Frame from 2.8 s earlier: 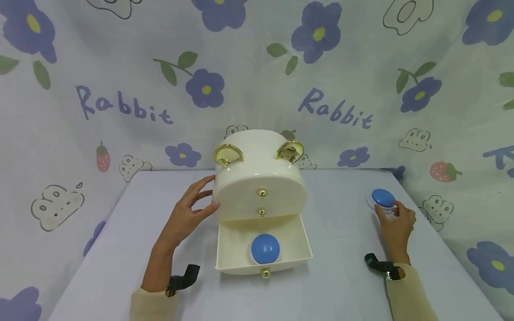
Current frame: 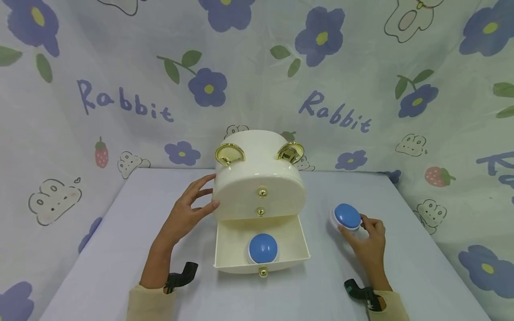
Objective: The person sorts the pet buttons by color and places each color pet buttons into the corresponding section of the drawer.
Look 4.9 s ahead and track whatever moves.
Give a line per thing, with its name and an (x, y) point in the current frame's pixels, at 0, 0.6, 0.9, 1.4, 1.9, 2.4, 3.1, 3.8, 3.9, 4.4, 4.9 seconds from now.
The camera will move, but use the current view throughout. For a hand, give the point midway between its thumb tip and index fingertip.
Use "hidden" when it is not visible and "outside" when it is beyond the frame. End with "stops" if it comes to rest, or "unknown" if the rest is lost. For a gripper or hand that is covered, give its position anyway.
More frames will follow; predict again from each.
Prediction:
blue pet button with white base: (347, 217) (333, 224) (327, 227) (317, 231) (294, 236) (269, 223) stops
right hand: (343, 224) (330, 231) (325, 234) (315, 238) (301, 241) (298, 244) (264, 283) (252, 277) (252, 275) (252, 268) (252, 264)

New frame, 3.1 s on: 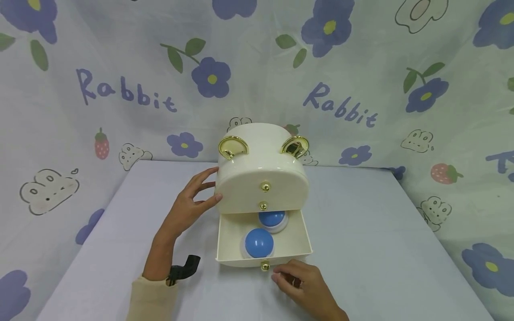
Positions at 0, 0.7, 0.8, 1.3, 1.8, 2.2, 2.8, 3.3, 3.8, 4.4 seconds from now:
cream drawer with gold knob: (264, 243) (263, 242) (263, 240) (263, 237) (262, 234) (262, 233) (262, 231) (262, 229) (262, 228) (262, 225)
right hand: (265, 278) (254, 272) (254, 270) (254, 263) (254, 258) (254, 255) (254, 252) (254, 249) (253, 245) (253, 242)

